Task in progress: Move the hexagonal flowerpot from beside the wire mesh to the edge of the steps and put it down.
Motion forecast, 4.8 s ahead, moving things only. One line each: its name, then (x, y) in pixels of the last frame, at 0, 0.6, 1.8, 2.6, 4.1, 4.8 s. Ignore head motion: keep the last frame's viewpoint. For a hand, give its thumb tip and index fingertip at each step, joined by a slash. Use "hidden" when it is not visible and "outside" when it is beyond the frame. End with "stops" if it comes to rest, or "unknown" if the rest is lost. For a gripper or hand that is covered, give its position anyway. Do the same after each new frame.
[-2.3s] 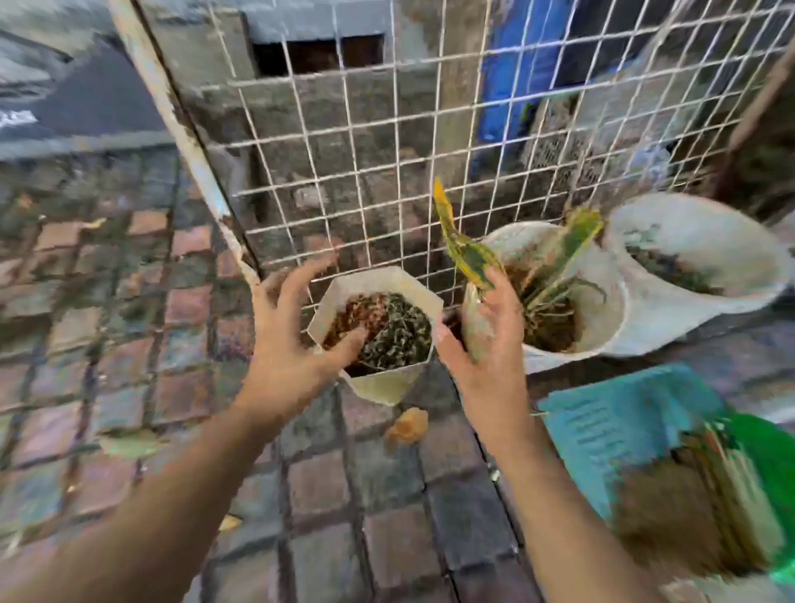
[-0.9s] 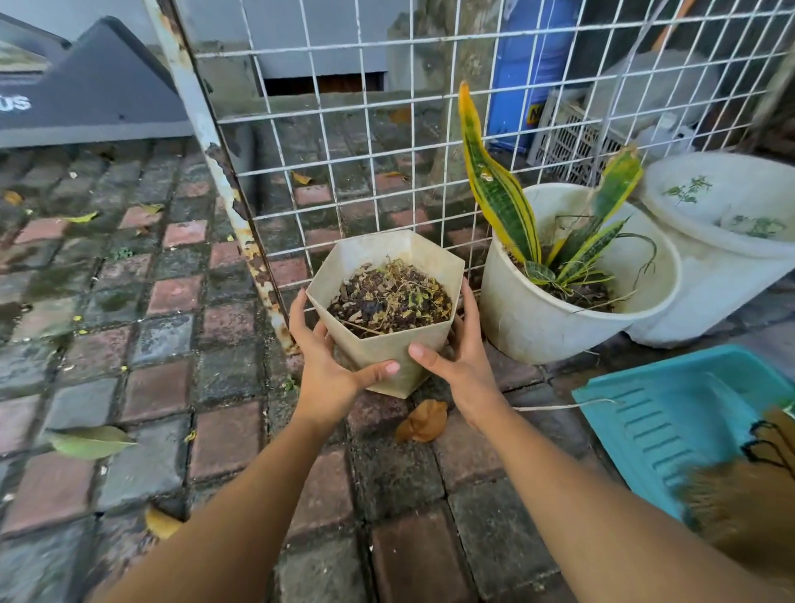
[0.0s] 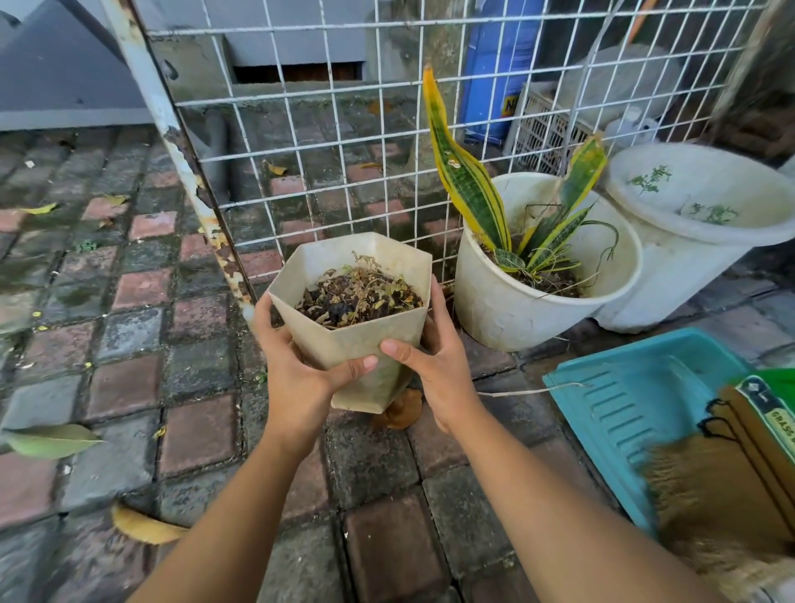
beige hexagonal flowerpot: (355, 317) (303, 290) hidden hidden hidden hidden
left hand: (375, 365)/(285, 289) (328, 329)/(214, 248) unknown
right hand: (377, 350)/(421, 278) (323, 326)/(394, 238) unknown

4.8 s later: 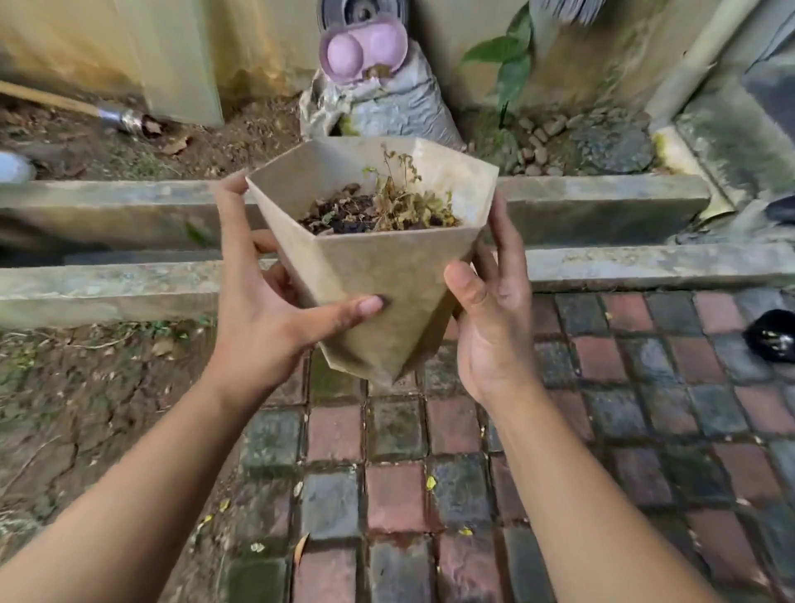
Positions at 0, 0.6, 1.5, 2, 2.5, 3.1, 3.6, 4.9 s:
beige hexagonal flowerpot: (375, 252) (374, 320) (373, 317) (380, 310) (381, 306) (384, 304) (384, 305) hidden
left hand: (385, 299)/(271, 187) (370, 343)/(321, 263) (323, 304)/(334, 265) (337, 304)/(332, 272) (344, 305)/(335, 259) stops
right hand: (436, 260)/(483, 186) (398, 334)/(427, 268) (410, 320)/(428, 268) (425, 299)/(419, 246) (432, 286)/(433, 252) stops

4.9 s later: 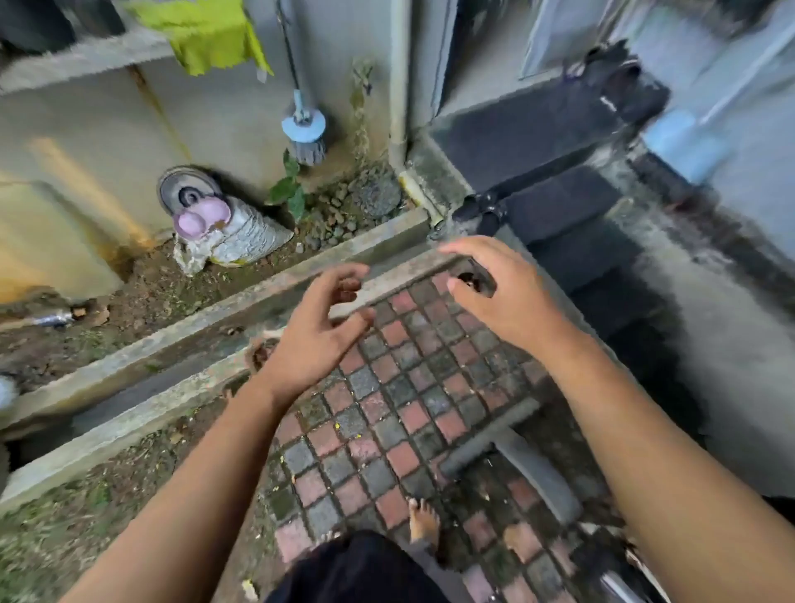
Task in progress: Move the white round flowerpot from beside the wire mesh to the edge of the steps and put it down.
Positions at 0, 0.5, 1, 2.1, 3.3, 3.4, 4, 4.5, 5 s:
left hand: (371, 311)/(372, 275) outside unknown
right hand: (451, 280)/(440, 252) outside unknown

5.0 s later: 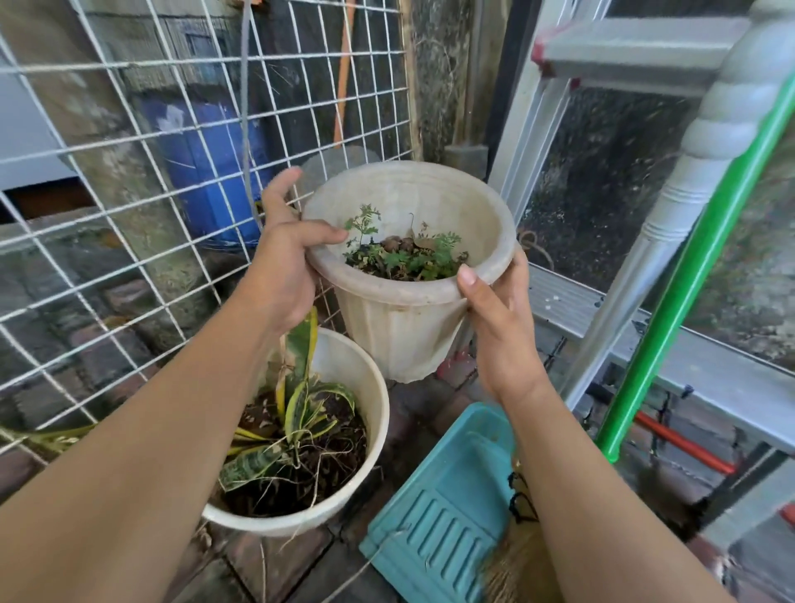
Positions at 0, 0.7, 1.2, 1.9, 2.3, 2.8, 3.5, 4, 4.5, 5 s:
white round ribbed flowerpot with small seedlings: (409, 264) (397, 178) (342, 169) (312, 94) hidden hidden hidden hidden hidden hidden
left hand: (340, 247)/(308, 174) (342, 185)/(244, 85) (278, 156)/(153, 49) (209, 36)/outside unknown
right hand: (452, 273)/(486, 225) (519, 116)/(563, 79) (405, 130)/(503, 47) outside unknown

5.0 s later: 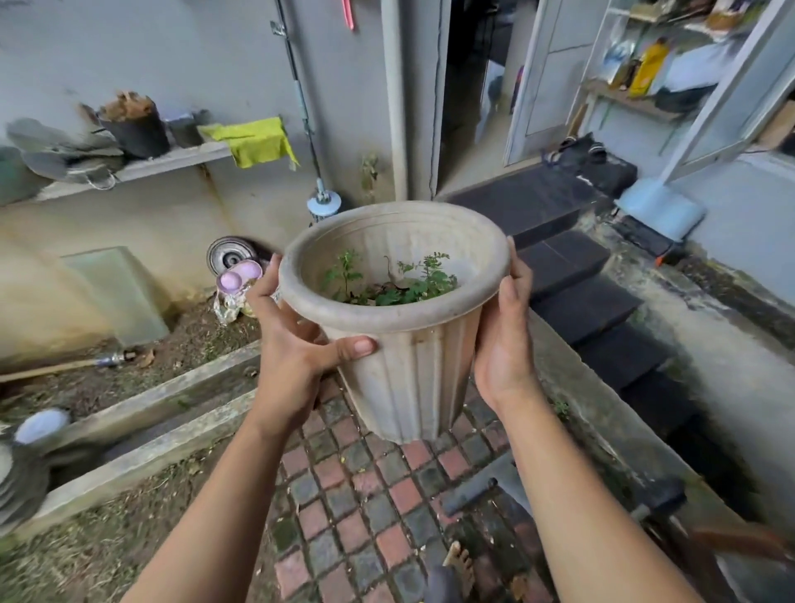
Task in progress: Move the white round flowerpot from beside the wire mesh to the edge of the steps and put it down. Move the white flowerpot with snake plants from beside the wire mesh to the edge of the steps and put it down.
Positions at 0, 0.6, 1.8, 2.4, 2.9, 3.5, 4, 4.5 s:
white round ribbed flowerpot with small seedlings: (397, 311) (377, 263) (357, 354) (358, 350) (359, 348) (358, 347) (358, 307) hidden
left hand: (373, 337)/(297, 263) (344, 289)/(341, 266) (337, 373)/(327, 348) (346, 375)/(328, 352) (350, 372)/(328, 349) (349, 364)/(329, 345) (355, 308)/(354, 293) (427, 221)/(435, 193)
right hand: (491, 273)/(491, 244) (407, 266)/(421, 245) (374, 369)/(382, 348) (381, 354)/(382, 335) (384, 351)/(381, 331) (383, 354)/(384, 339) (401, 310)/(401, 299) (513, 249)/(526, 216)

